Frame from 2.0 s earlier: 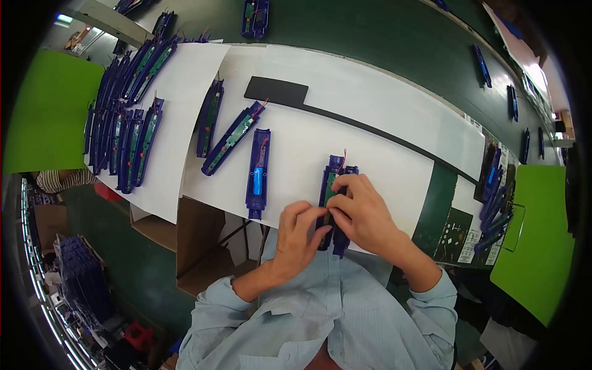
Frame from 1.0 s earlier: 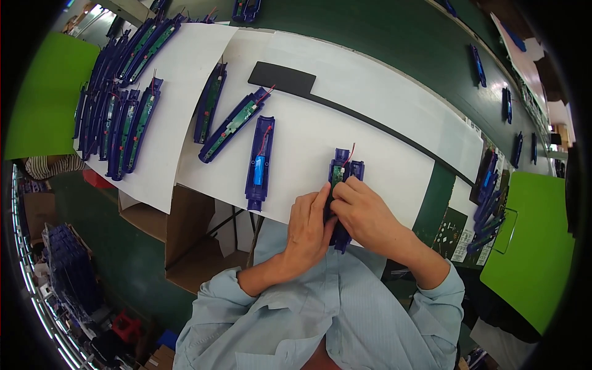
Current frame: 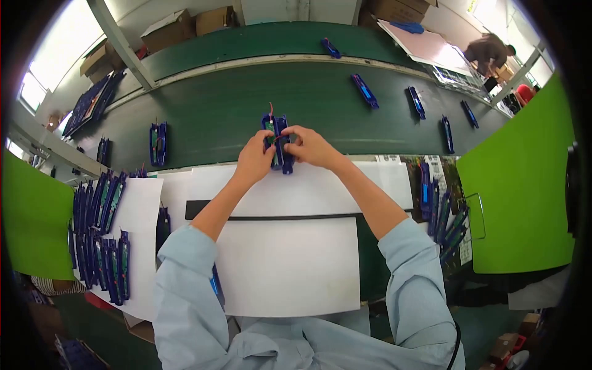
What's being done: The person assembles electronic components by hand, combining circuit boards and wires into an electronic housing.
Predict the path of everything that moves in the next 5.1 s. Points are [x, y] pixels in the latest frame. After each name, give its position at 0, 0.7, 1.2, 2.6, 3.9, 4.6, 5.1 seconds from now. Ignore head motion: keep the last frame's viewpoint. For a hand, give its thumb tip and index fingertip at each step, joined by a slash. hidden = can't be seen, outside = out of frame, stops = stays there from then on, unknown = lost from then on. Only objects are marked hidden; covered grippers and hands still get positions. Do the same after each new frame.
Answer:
blue housing half with green circuit board: [272, 141] [217, 146] stops
blue housing half with battery: [285, 145] [225, 151] stops
blue housing half with green circuit board: [184, 254] [184, 254] [190, 253] [266, 289] [268, 286] [274, 283] [273, 284]
blue housing half with battery: [364, 91] [353, 115] [280, 279] [287, 279] [288, 296] [295, 297] [294, 295]
left hand: [271, 150]/[270, 133] [203, 283]/[198, 275] [202, 269]/[190, 258] [270, 268]/[270, 261] [278, 308]/[276, 301] [284, 303]/[266, 281] [284, 303]/[263, 280]
right hand: [284, 150]/[283, 135] [364, 131]/[364, 123] [308, 301]/[309, 285] [280, 271]/[279, 265] [277, 292]/[274, 286] [283, 295]/[282, 291] [283, 297]/[281, 294]

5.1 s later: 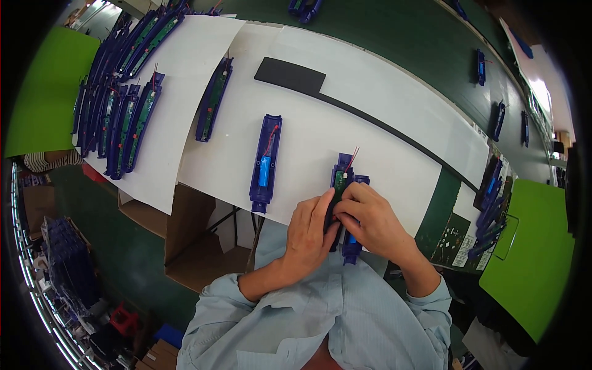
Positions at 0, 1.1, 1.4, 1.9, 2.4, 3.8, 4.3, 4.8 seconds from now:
blue housing half with green circuit board: [337, 198] [340, 200] [340, 200] [336, 197] [336, 198] outside stops
blue housing half with battery: [355, 221] [358, 223] [358, 223] [359, 218] [361, 220] [399, 8] stops
blue housing half with battery: [480, 68] [480, 68] [480, 68] [480, 68] [480, 68] [480, 68] [467, 39] [387, 194]
blue housing half with battery: [265, 163] [265, 163] [265, 163] [265, 163] [265, 163] [265, 163] [270, 159] [264, 149]
small black foam pad: hidden hidden [363, 119] [359, 237] [356, 238] hidden hidden hidden
left hand: [332, 224]/[330, 189] [315, 101]/[311, 73] [319, 131]/[312, 101] [348, 271]/[357, 256] [347, 271]/[357, 257] [331, 55]/[332, 44] [282, 183]/[267, 154] [212, 129]/[209, 116]
right hand: [342, 218]/[341, 215] [319, 82]/[326, 78] [371, 116]/[376, 110] [362, 232]/[366, 223] [358, 231]/[362, 224] [432, 41]/[447, 28] [437, 67]/[442, 58] [364, 240]/[374, 225]

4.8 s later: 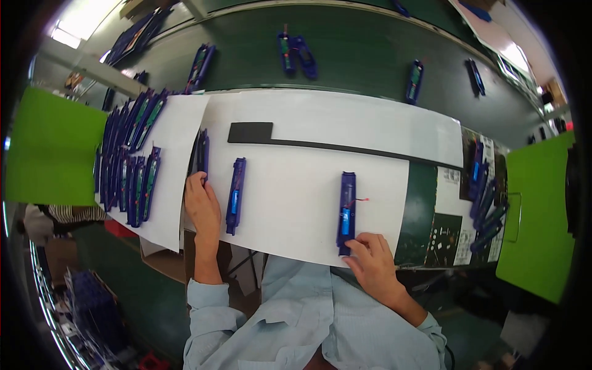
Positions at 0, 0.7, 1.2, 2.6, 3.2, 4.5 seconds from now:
blue housing half with green circuit board: [201, 159] [325, 218] [323, 222] [323, 219] [326, 218] [333, 214]
blue housing half with battery: [347, 213] [342, 215] [344, 214] [338, 233] [341, 228] [346, 227]
left hand: [207, 184]/[203, 174] [329, 233]/[330, 220] [332, 208]/[333, 202] [323, 247]/[325, 239] [330, 248]/[323, 225] [334, 242]/[325, 208]
right hand: [349, 260]/[351, 244] [347, 207]/[345, 200] [339, 209]/[342, 205] [329, 235]/[330, 229] [341, 229]/[339, 225] [340, 230]/[339, 230]

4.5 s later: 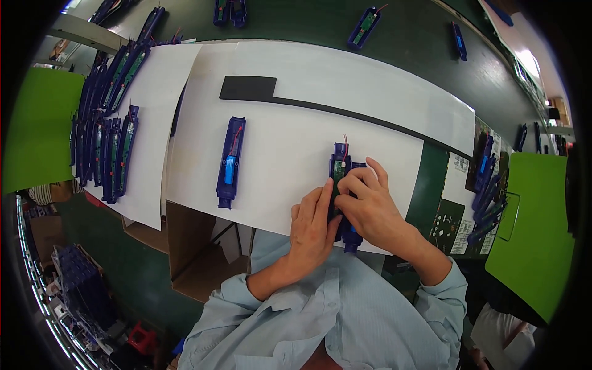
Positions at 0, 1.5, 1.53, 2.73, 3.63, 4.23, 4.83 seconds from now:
blue housing half with green circuit board: [338, 189] [339, 192] [339, 192] [357, 147] [327, 11] stops
blue housing half with battery: [354, 207] [361, 207] [362, 207] [380, 167] [343, 20] stops
blue housing half with green circuit board: [364, 28] [364, 28] [364, 28] [364, 28] [300, 17] [323, 184] [316, 186]
blue housing half with battery: [460, 42] [460, 42] [460, 42] [460, 42] [420, 23] [343, 191] [340, 197]
small black foam pad: hidden [364, 225] [364, 225] [369, 185] hidden hidden hidden
left hand: [335, 219]/[329, 181] [348, 259]/[357, 241] [348, 258]/[357, 241] [357, 225]/[369, 208] [300, 38]/[291, 26] [321, 223]/[311, 193] [261, 103]/[258, 80]
right hand: [344, 207]/[343, 207] [370, 217]/[370, 209] [369, 218]/[369, 210] [402, 192]/[411, 171] [412, 43]/[416, 34] [339, 238]/[341, 220] [266, 92]/[271, 80]

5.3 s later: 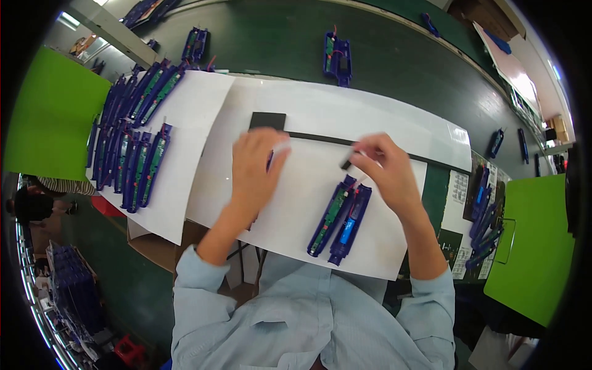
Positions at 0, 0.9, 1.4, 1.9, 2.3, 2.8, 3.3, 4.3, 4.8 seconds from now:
small black foam pad: [349, 161] [347, 239] [346, 234] hidden hidden hidden hidden hidden hidden
left hand: [291, 162]/[288, 146] [335, 270]/[344, 255] [336, 269]/[345, 255] [333, 214]/[345, 205] [330, 215]/[331, 209] [331, 224]/[328, 219] [322, 243]/[327, 233] [334, 245]/[330, 209] [335, 239]/[332, 205]
right hand: [349, 160]/[353, 153] [348, 231]/[351, 223] [347, 207]/[355, 205] [343, 220]/[349, 214] [340, 218]/[342, 213] [339, 223]/[340, 217] [331, 227]/[331, 219] [344, 229]/[344, 225] [341, 230]/[343, 230]

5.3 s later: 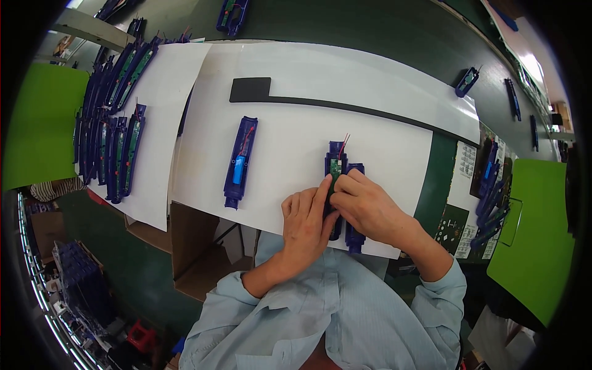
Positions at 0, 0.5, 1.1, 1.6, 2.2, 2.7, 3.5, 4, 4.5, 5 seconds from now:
blue housing half with green circuit board: [334, 190] [335, 189] [373, 74] outside stops
blue housing half with battery: [355, 208] [357, 211] [384, 98] [382, 9] stops
blue housing half with battery: [240, 162] [240, 162] [240, 162] [242, 159] [383, 187] [378, 178] [374, 186] [374, 189] [376, 195] [370, 201]
blue housing half with green circuit board: [467, 81] [467, 81] [467, 81] [467, 81] [444, 65] [362, 190] [399, 184] [394, 181] [387, 180] [376, 179]
left hand: [332, 214]/[327, 177] [331, 213]/[327, 175] [333, 100]/[337, 75] [263, 130]/[255, 108] [389, 210]/[385, 172] [331, 169]/[326, 141] [361, 175]/[371, 155] [366, 164]/[373, 160] [356, 186]/[357, 180] [345, 205]/[351, 197]
right hand: [338, 209]/[340, 207] [340, 210]/[338, 202] [353, 115]/[354, 87] [383, 143]/[386, 117] [433, 66]/[437, 60] [329, 218]/[333, 199] [367, 180]/[373, 177] [370, 177]/[378, 169] [368, 184]/[369, 178] [356, 191]/[358, 185]

